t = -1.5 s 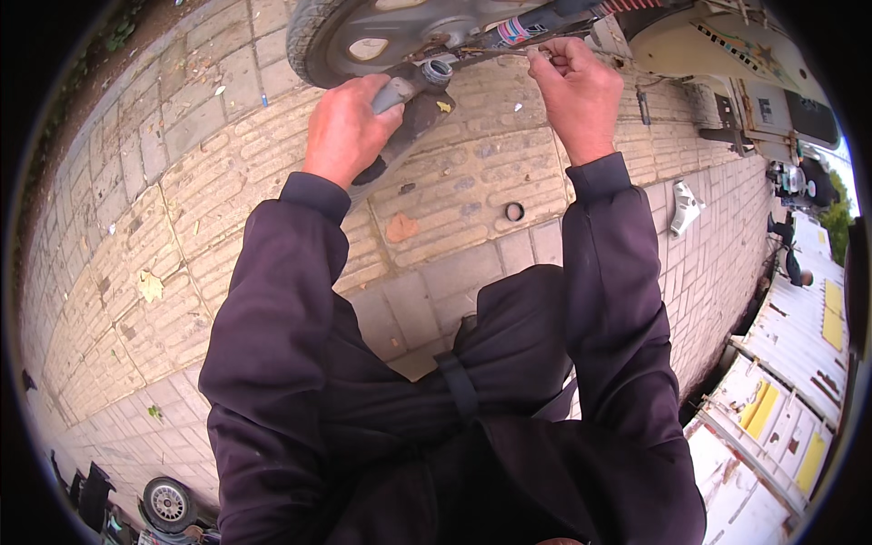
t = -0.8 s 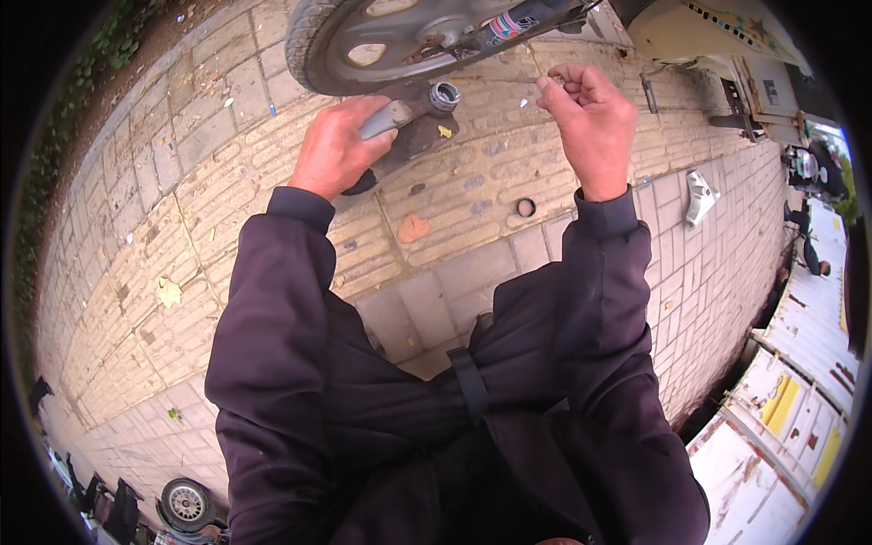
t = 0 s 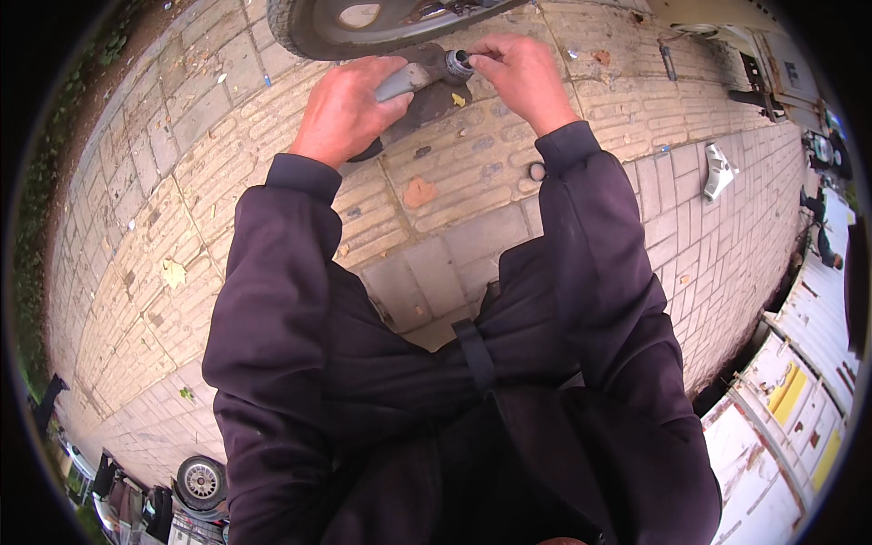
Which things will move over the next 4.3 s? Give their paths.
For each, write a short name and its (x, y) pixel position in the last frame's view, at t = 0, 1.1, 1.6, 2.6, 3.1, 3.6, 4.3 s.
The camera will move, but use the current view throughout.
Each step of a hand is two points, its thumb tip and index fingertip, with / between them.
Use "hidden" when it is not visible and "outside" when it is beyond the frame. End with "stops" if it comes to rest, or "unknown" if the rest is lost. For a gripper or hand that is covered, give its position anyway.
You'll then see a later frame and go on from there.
grey plastic oil jug: (420, 98) (419, 91) (413, 85) (405, 85) (405, 85) (392, 93) (399, 92)
thin stick with yellowish tip: (469, 57) (515, 41) (514, 43) (526, 23) (524, 20) (505, 17) (517, 12)
left hand: (405, 97)/(403, 63) (405, 93)/(399, 60) (400, 85)/(389, 54) (395, 76)/(380, 49) (393, 76)/(378, 50) (358, 79)/(350, 55) (389, 79)/(373, 52)
right hand: (472, 56)/(474, 47) (556, 35)/(550, 33) (563, 35)/(560, 37) (569, 27)/(570, 31) (562, 21)/(566, 23) (530, 24)/(543, 26) (548, 14)/(551, 16)

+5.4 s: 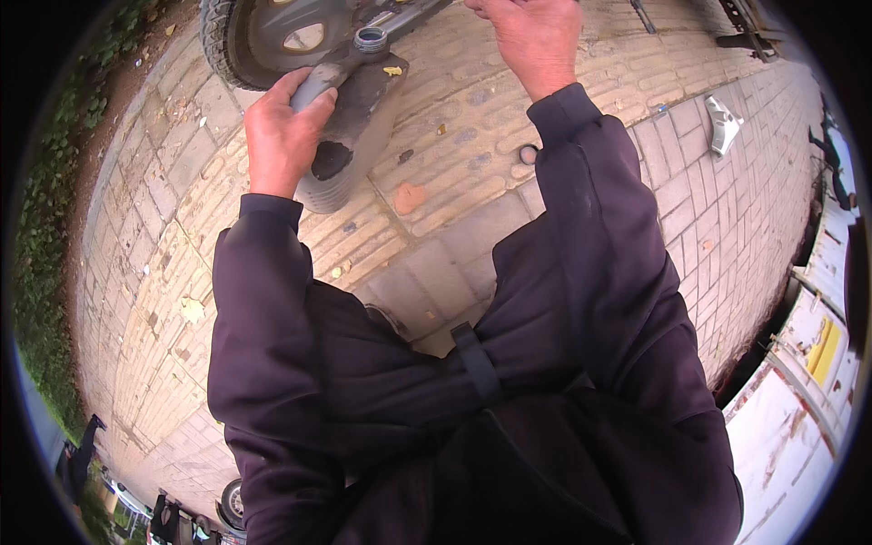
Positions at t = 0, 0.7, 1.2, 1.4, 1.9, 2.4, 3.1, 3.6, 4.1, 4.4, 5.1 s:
grey plastic oil jug: (349, 104) (349, 101) (350, 100) (350, 101) (350, 100) (353, 104) (357, 109) (361, 110) stops
thin stick with yellowish tip: hidden outside outside (451, 1) (447, 2) outside (442, 16) (447, 31) (408, 53) (402, 54) (405, 61)
right hand: outside outside outside outside outside outside outside (475, 13)/outside (412, 48)/(414, 32) (405, 53)/(413, 47) (410, 65)/(417, 61)

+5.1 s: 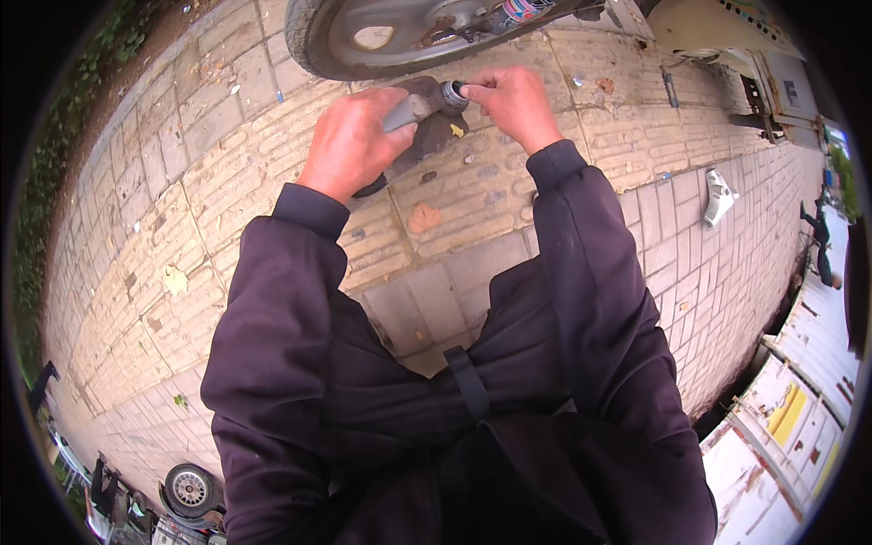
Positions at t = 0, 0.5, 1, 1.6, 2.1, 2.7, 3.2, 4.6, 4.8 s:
grey plastic oil jug: (424, 127) (413, 125) (415, 100) (409, 97) (410, 96) (410, 97) (409, 96) (403, 100) (403, 101)
thin stick with yellowish tip: (461, 89) (501, 67) (516, 52) (513, 27) (501, 20) (513, 21) (510, 20) (494, 24) (504, 26)
left hand: (410, 127)/(405, 95) (398, 115)/(386, 85) (399, 97)/(385, 70) (395, 92)/(380, 64) (395, 93)/(381, 67) (394, 92)/(379, 67) (394, 93)/(378, 68) (386, 94)/(371, 70) (386, 96)/(370, 69)
right hand: (464, 94)/(470, 91) (541, 56)/(537, 52) (572, 50)/(565, 50) (563, 29)/(563, 26) (549, 22)/(552, 14) (555, 25)/(557, 19) (547, 27)/(555, 17) (530, 28)/(538, 21) (542, 26)/(549, 19)

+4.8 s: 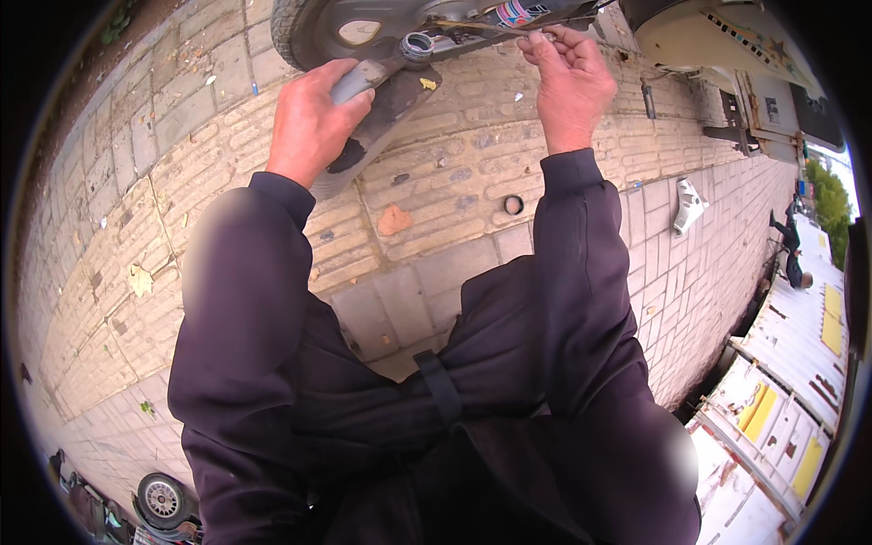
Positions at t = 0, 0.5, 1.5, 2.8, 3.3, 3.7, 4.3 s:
grey plastic oil jug: (384, 98) (376, 100) (396, 122) (392, 101) (391, 107) stops
thin stick with yellowish tip: (496, 29) (507, 32) (449, 82) (499, 57) (503, 27) (503, 27) (509, 17)
left hand: (367, 92)/(353, 64) (359, 91)/(345, 66) (372, 126)/(373, 89) (377, 103)/(366, 71) (375, 105)/(365, 73) stops
right hand: (535, 32)/(542, 26) (561, 43)/(566, 32) (446, 87)/(450, 93) (560, 54)/(551, 55) (563, 36)/(556, 36) (557, 31)/(555, 27) (554, 27)/(550, 24)

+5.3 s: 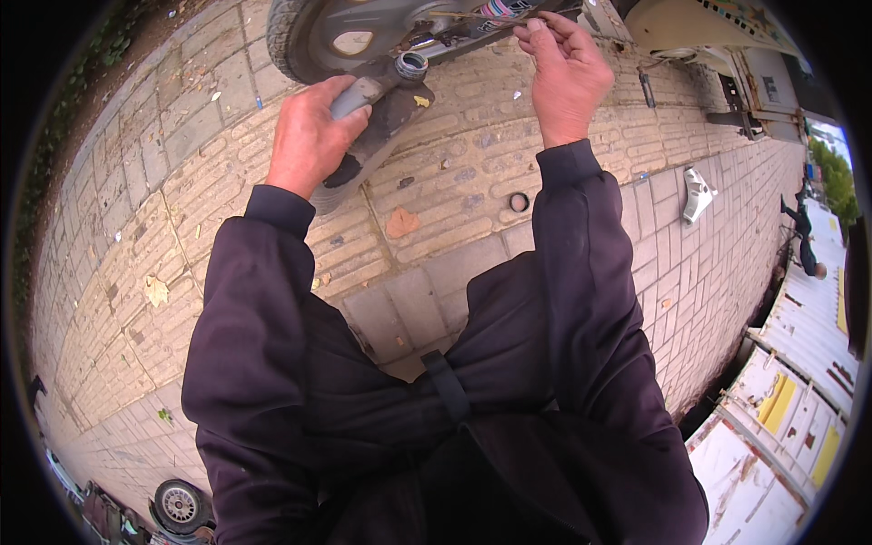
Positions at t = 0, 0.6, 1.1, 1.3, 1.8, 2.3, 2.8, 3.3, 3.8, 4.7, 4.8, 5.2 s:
grey plastic oil jug: hidden (381, 116) (381, 115) (381, 114) (380, 114) (381, 114) (378, 111) (383, 129) (398, 130) (382, 129) (384, 130) (394, 130)
thin stick with yellowish tip: (493, 19) (487, 25) (486, 27) (473, 32) (494, 27) (483, 29) (498, 23) (477, 72) (435, 88) (481, 64) (476, 67) (431, 84)
right hand: (530, 24)/(532, 15) (529, 24)/(531, 15) (536, 24)/(537, 19) (522, 31)/(521, 24) (531, 27)/(531, 18) (519, 28)/(519, 20) (541, 29)/(541, 21) (516, 58)/(512, 51) (438, 89)/(441, 78) (535, 47)/(531, 45) (524, 49)/(520, 46) (433, 86)/(436, 76)

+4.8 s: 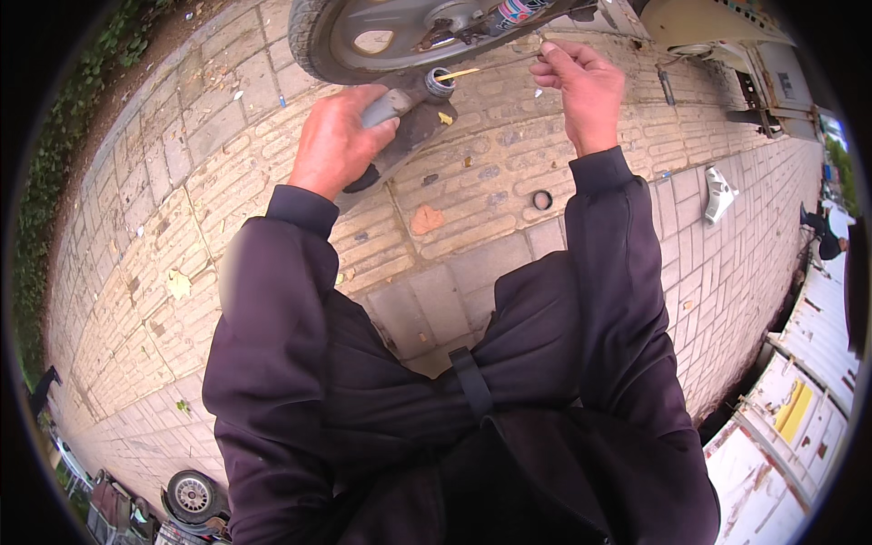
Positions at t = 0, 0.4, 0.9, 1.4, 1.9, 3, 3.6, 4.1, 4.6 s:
grey plastic oil jug: (407, 127) (417, 127) (409, 125) (401, 120) (392, 118) hidden (389, 122) stops
thin stick with yellowish tip: (496, 64) (453, 82) (477, 68) (494, 61) (477, 42) (460, 38) (459, 39) (456, 45) (464, 41)
left hand: (392, 123)/(382, 92) (402, 127)/(393, 94) (393, 120)/(382, 87) (384, 117)/(373, 87) (376, 113)/(363, 85) unknown
right hand: (542, 46)/(539, 43) (454, 84)/(457, 74) (504, 48)/(503, 48) (549, 48)/(543, 48) (523, 43)/(521, 40) (469, 52)/(473, 37) (467, 52)/(471, 37) (465, 55)/(469, 43) (472, 51)/(476, 36)

